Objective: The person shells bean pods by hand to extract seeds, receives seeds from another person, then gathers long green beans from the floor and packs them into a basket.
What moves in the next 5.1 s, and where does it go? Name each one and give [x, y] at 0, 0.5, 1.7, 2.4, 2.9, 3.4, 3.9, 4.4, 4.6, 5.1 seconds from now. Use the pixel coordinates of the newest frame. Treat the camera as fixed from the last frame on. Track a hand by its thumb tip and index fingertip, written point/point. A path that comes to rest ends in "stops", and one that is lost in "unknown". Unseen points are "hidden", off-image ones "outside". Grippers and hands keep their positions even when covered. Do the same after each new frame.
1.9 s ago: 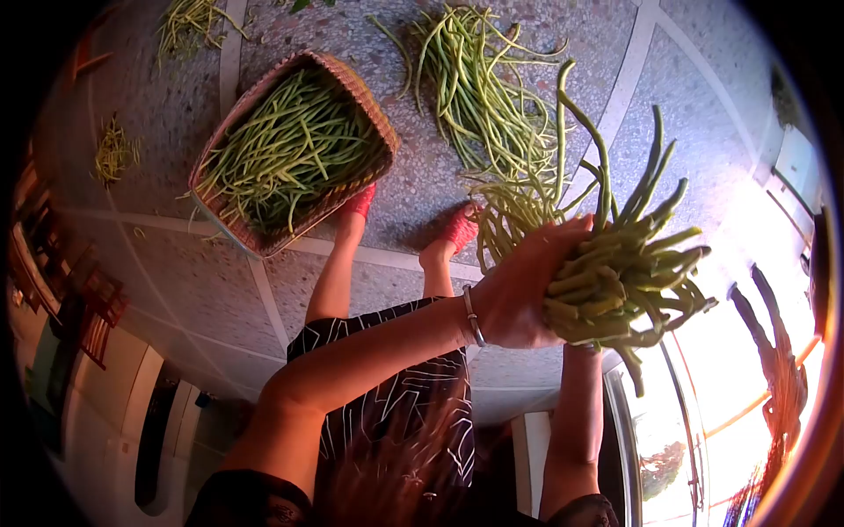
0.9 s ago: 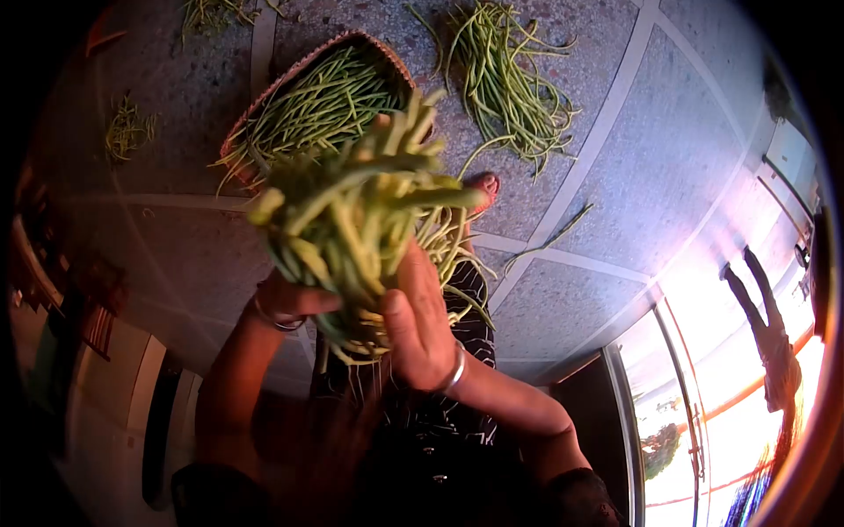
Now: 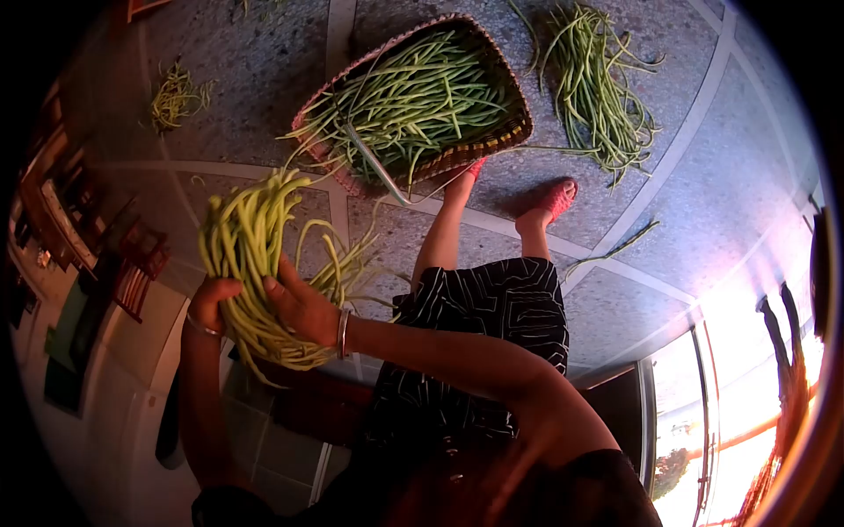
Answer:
bundle of long green beans: [257, 257] [346, 175] [426, 110] [414, 109] [427, 104] stops
left hand: [231, 283]/[252, 250] [335, 166]/[347, 169] [404, 187]/[409, 186] [416, 178]/[414, 160] [397, 150]/[397, 139] [405, 123]/[400, 118] stops
right hand: [268, 283]/[272, 244] [344, 197]/[361, 177] [406, 227]/[401, 224] [468, 122]/[437, 93] [467, 120]/[439, 87] [464, 120]/[442, 85] [433, 122]/[429, 119] [423, 115]/[421, 113] [418, 114]/[413, 109] [426, 116]/[419, 110]

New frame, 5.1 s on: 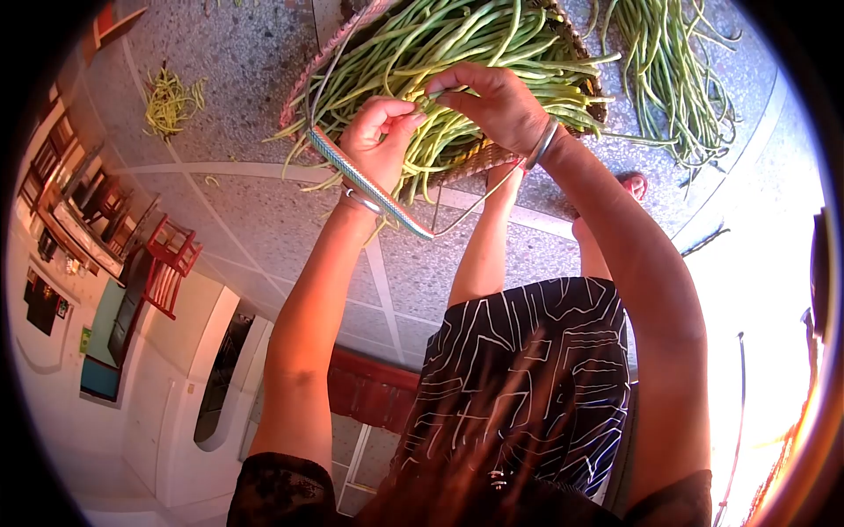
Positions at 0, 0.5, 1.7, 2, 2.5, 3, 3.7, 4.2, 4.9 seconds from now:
thin green bean piece: [425, 104] [429, 99] [313, 218] [434, 192] [520, 240] [295, 128] [571, 192] hidden hidden
left hand: [414, 118]/[411, 111] [421, 110]/[415, 102] [303, 212]/[294, 202] [437, 201]/[433, 176] [506, 170]/[519, 153] [191, 103]/[203, 85] [550, 203]/[569, 172] [329, 217]/[318, 176] [621, 303]/[622, 294]
right hand: [443, 99]/[431, 90] [447, 92]/[435, 87] [541, 56]/[519, 47] [520, 178]/[493, 126] [574, 193]/[595, 161] unknown

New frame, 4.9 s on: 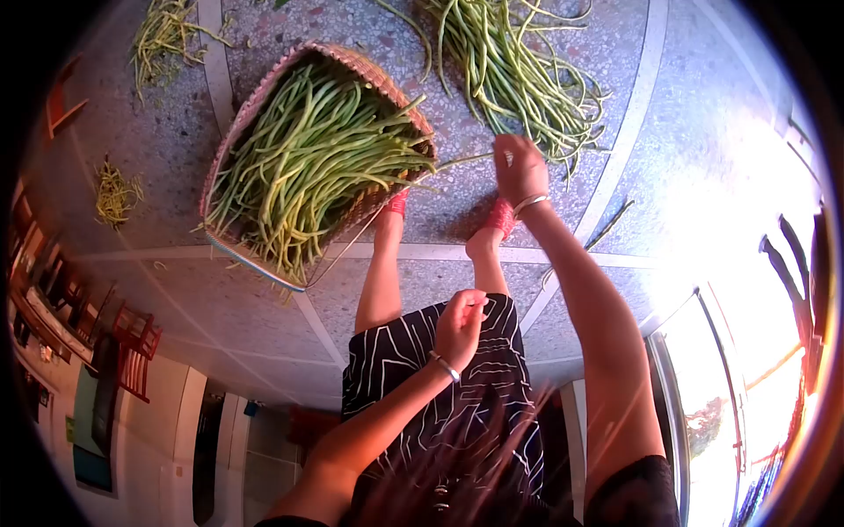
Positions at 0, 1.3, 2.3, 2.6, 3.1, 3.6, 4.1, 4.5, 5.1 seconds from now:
short pale green bean pod: hidden [487, 175] [497, 215] [490, 211] [478, 223] [473, 225] [490, 208] [497, 215] [508, 212]
left hand: [480, 306]/[481, 297] [479, 214]/[481, 204] [510, 227]/[508, 211] [513, 228]/[508, 214] [501, 226]/[501, 212] [509, 230]/[505, 217] [510, 233]/[507, 221] [515, 241]/[513, 228] [523, 237]/[522, 226]
right hand: [500, 146]/[500, 142] [507, 214]/[490, 217] [532, 250]/[522, 243] [528, 246]/[522, 242] [522, 226]/[511, 222] [508, 241]/[503, 240] [555, 225]/[553, 220] [551, 159]/[548, 155] [556, 164]/[549, 162]

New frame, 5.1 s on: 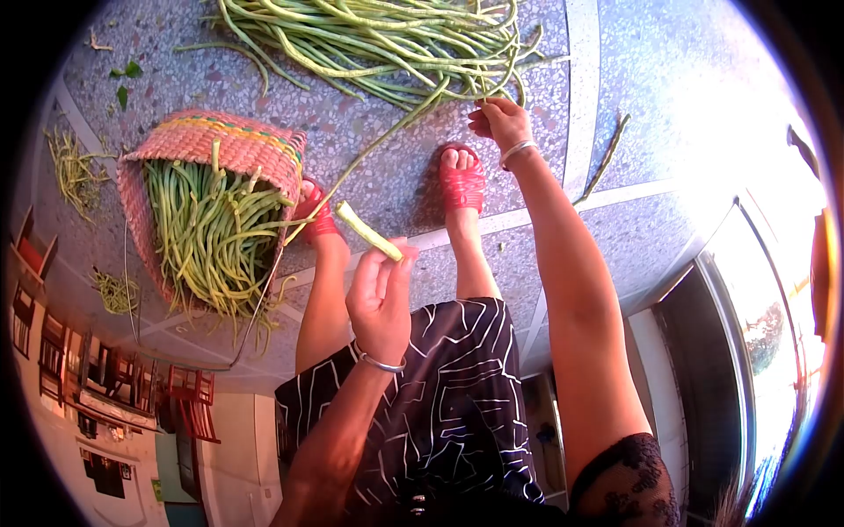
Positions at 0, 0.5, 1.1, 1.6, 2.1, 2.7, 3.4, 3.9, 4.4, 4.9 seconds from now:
short pale green bean pod: [369, 232] [376, 229] [385, 229] [385, 226] [389, 227] [394, 226] [395, 221] [402, 215] stops
single long green bean: [521, 66] [521, 66] [521, 66] [521, 66] [521, 66] [521, 66] [520, 71] [520, 101] [517, 110] [516, 87]
left hand: [404, 260]/[402, 243] [412, 259]/[408, 240] [419, 261]/[417, 242] [423, 260]/[419, 241] [423, 258]/[421, 240] [427, 258]/[424, 239] [428, 251]/[425, 236] [434, 247]/[432, 230] unknown
right hand: [484, 103]/[476, 103] [511, 106]/[503, 105] [522, 126]/[519, 119] [497, 115]/[491, 116] [476, 104]/[473, 102] [568, 154]/[566, 141] [564, 79]/[566, 72] [550, 147]/[540, 146] [566, 149]/[556, 145] [562, 46]/[540, 28]

